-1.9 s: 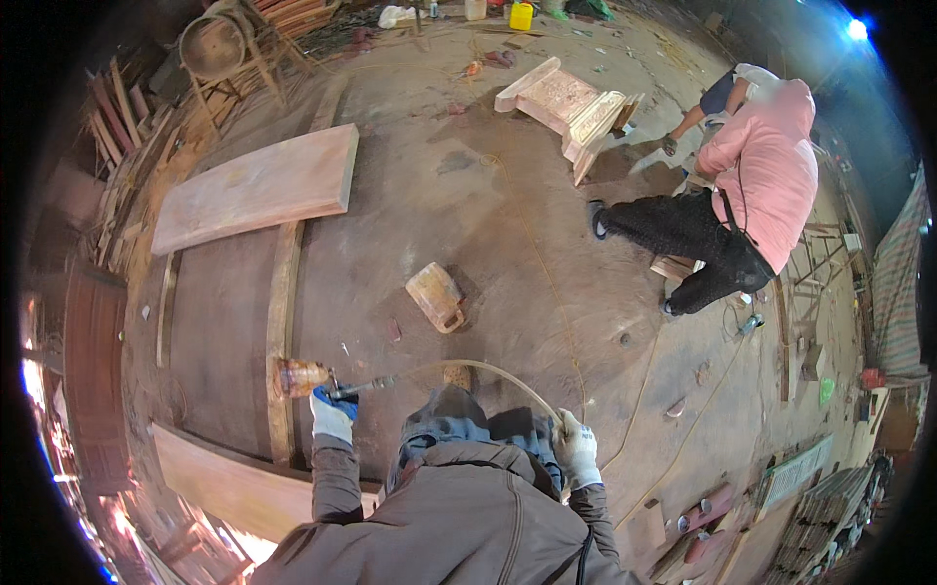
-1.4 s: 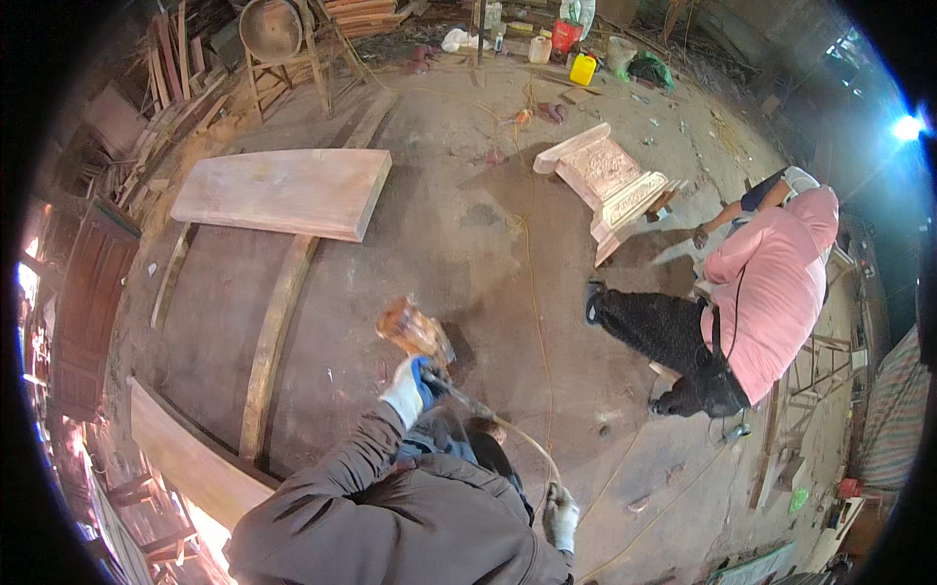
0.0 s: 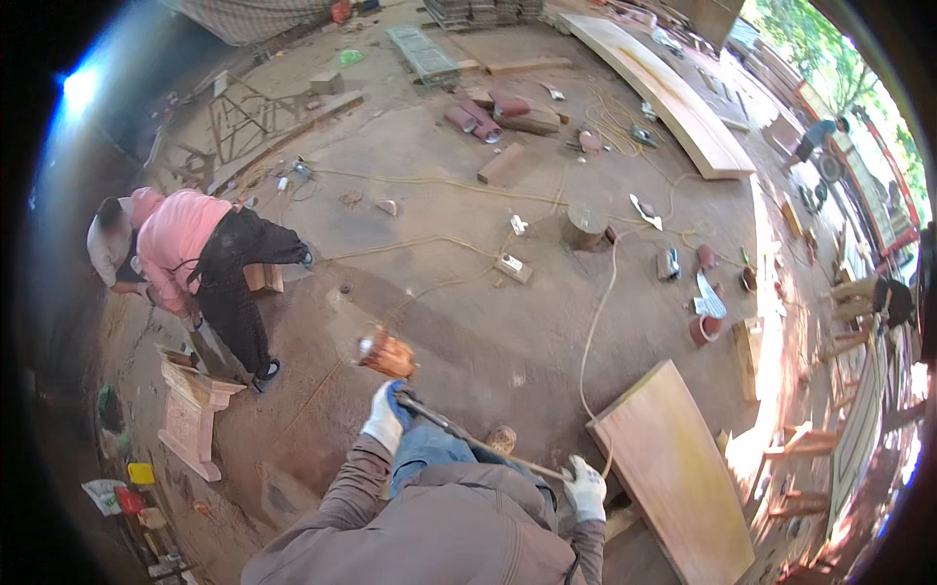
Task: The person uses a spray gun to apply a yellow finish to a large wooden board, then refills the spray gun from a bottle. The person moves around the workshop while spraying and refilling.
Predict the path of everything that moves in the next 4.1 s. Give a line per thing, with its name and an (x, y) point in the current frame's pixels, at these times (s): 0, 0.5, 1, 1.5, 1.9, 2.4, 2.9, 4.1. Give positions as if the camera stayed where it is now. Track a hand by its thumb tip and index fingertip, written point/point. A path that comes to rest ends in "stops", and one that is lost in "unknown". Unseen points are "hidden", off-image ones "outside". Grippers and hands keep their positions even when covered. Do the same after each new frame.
spray gun with stained cup: (388, 357) (439, 302) (552, 188) (609, 204) (576, 210) (582, 216) (580, 213) hidden
beige air hose: (524, 464) (549, 409) (565, 351) (643, 354) (669, 282) (653, 280) (661, 302) (632, 308)
left hand: (392, 383)/(396, 388) (436, 320)/(438, 322) (533, 207)/(535, 212) (596, 229)/(597, 236) (577, 233)/(580, 236) (579, 230)/(584, 234) (579, 225)/(582, 234) (671, 194)/(666, 197)
right hand: (556, 473)/(567, 458) (603, 407)/(611, 402) (604, 385)/(609, 386) (705, 359)/(714, 361) (676, 326)/(682, 324) (628, 325)/(623, 333) (623, 304)/(621, 310) (705, 307)/(702, 314)

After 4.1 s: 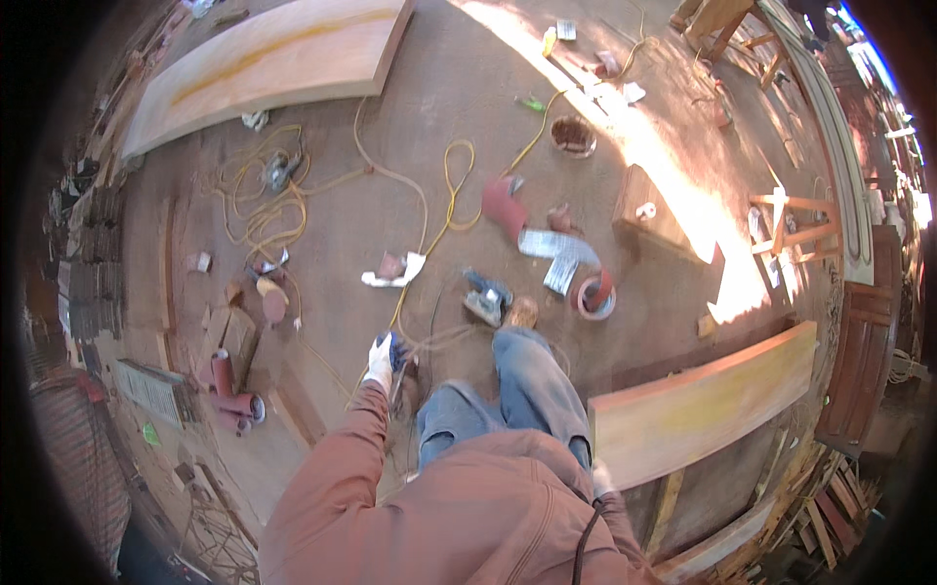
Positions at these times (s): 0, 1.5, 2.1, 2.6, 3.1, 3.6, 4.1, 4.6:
clear bottle of yellow finish: (549, 42) hidden outside outside (410, 177) (540, 522) outside outside
white bottle cap: hidden hidden hidden hidden (375, 171) (553, 442) outside outside
left hand: (390, 335)/(390, 336) (558, 26)/(544, 34) (547, 17)/(528, 27) (486, 30)/(446, 37) (421, 155)/(401, 186) (539, 421)/(556, 439) outside outside
right hand: (582, 460)/(585, 461) (583, 81)/(593, 86) (502, 27)/(503, 24) (470, 12)/(452, 10) (370, 174)/(352, 190) unknown

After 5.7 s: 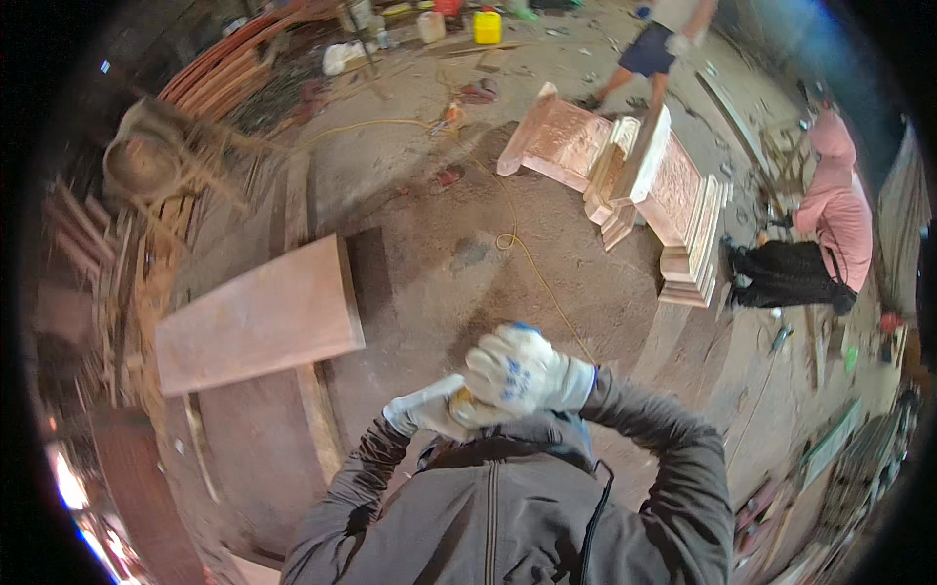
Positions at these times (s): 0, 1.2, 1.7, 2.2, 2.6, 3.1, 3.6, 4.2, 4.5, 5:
clear bottle of yellow finish: (467, 404) (435, 34) outside outside outside outside outside outside outside outside
left hand: (471, 435)/(490, 397) (433, 55)/(444, 48) (470, 5)/(473, 1) outside outside outside outside outside outside outside
right hand: (457, 403)/(478, 377) (442, 21)/(448, 17) outside outside outside outside outside outside outside outside

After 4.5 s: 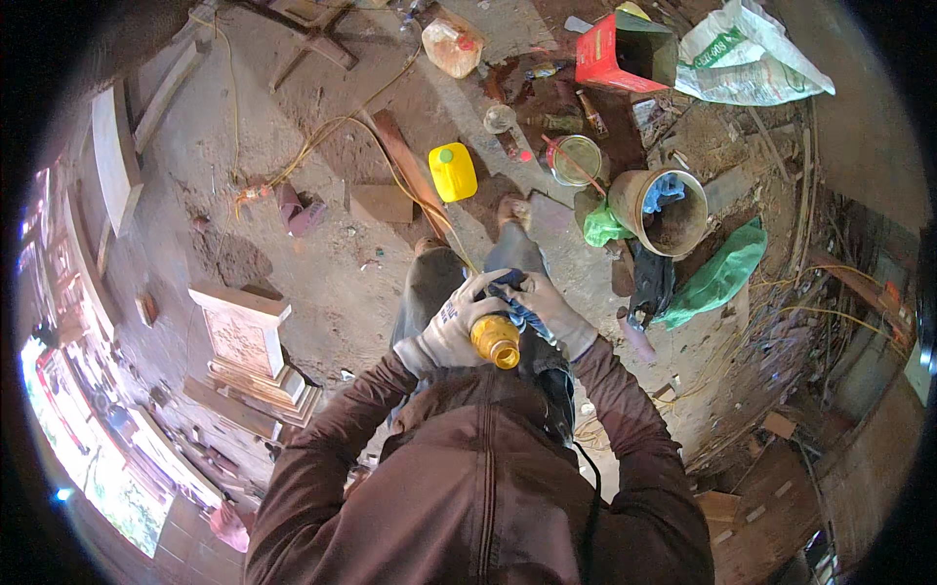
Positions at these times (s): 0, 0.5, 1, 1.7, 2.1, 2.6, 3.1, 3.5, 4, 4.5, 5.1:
clear bottle of yellow finish: (493, 338) (525, 269) (556, 228) (536, 248) (510, 204) (510, 269) (511, 256) (521, 246) (486, 240) (480, 257) (462, 293)
brown labeled bottle: (591, 113) (591, 113) (591, 113) (665, 117) (607, 213) (576, 314) (565, 330) (553, 398) (527, 356) (506, 441) (492, 460)
white bottle cap: hidden (583, 89) (583, 89) (692, 112) (655, 186) (633, 299) (619, 309) (604, 319) (582, 334) hidden hidden
left hand: (498, 354)/(511, 311) (540, 270)/(531, 244) (572, 227)/(558, 211) (549, 242)/(535, 230) (532, 201)/(506, 191) (549, 290)/(521, 259) (546, 284)/(510, 251) (552, 282)/(529, 232) (519, 276)/(489, 232) (517, 288)/(488, 247) (505, 320)/(480, 274)
right hand: (495, 289)/(486, 287) (547, 230)/(539, 237) (607, 148)/(614, 142) (649, 122)/(654, 119) (592, 237)/(591, 204) (605, 303)/(598, 277) (616, 299)/(595, 290) (618, 371)/(602, 366) (598, 328)/(566, 320) (578, 413)/(538, 427) (553, 444)/(511, 432)

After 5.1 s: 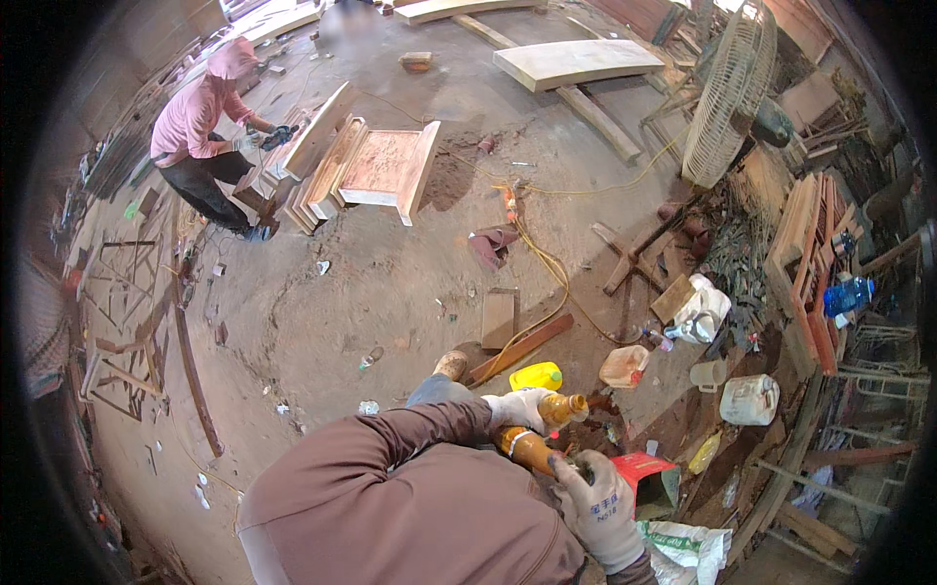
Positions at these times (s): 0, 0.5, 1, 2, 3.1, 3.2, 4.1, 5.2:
clear bottle of yellow finish: (556, 409) (552, 401) (560, 385) (588, 396) (593, 397) (591, 396) (602, 400) (607, 393)
brown labeled bottle: (530, 450) (528, 451) (565, 443) (660, 433) (681, 442) (681, 442) (705, 437) (668, 417)
left hand: (547, 440)/(565, 418) (542, 428)/(558, 408) (561, 408)/(567, 378) (579, 406)/(595, 379) (589, 409)/(601, 378) (589, 410)/(599, 379) (597, 414)/(609, 385) (601, 411)/(617, 379)
right hand: (549, 487)/(566, 456) (558, 485)/(582, 452) (548, 445)/(575, 430) (633, 443)/(647, 417) (657, 431)/(659, 414) (656, 435)/(661, 415) (669, 424)/(669, 405) (652, 429)/(660, 395)

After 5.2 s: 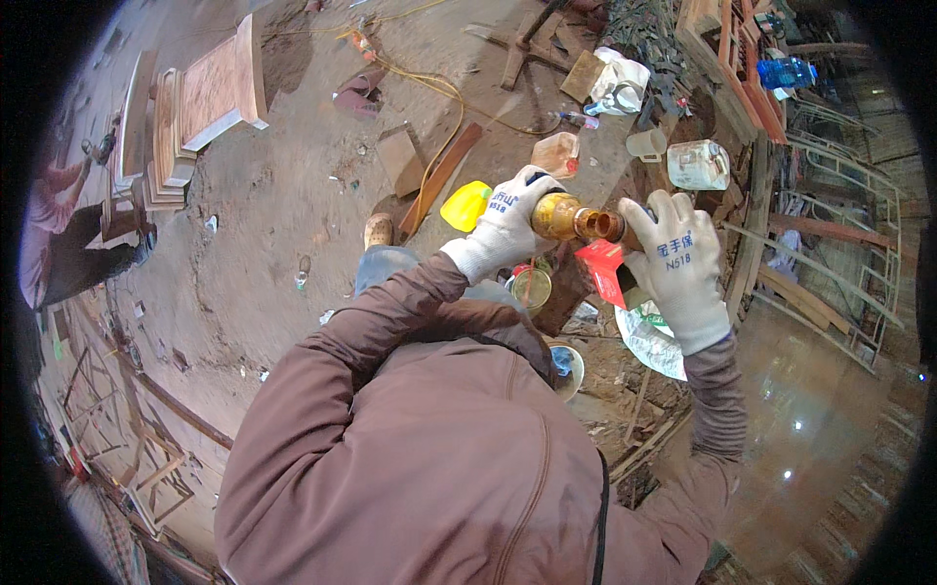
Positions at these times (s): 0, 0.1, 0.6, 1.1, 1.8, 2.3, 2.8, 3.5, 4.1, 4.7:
clear bottle of yellow finish: (555, 216) (552, 218) (521, 170) (506, 131) (506, 110) (508, 106) (510, 103) (512, 105) (521, 159) (506, 200)
brown labeled bottle: (644, 234) (632, 237) (584, 240) (567, 227) (563, 218) (560, 218) (560, 219) (561, 221) (565, 227) (612, 270)
left hand: (556, 238)/(561, 196) (555, 239)/(561, 198) (519, 177)/(544, 149) (506, 143)/(545, 117) (506, 120)/(548, 103) (507, 114)/(553, 103) (512, 115)/(557, 100) (516, 117)/(559, 102) (519, 172)/(543, 139) (518, 222)/(534, 186)
right hand: (628, 251)/(626, 209) (614, 254)/(618, 208) (563, 245)/(584, 214) (545, 238)/(569, 199) (542, 233)/(564, 194) (539, 231)/(560, 194) (539, 232)/(559, 195) (543, 234)/(567, 195) (541, 241)/(567, 199) (634, 256)/(639, 251)

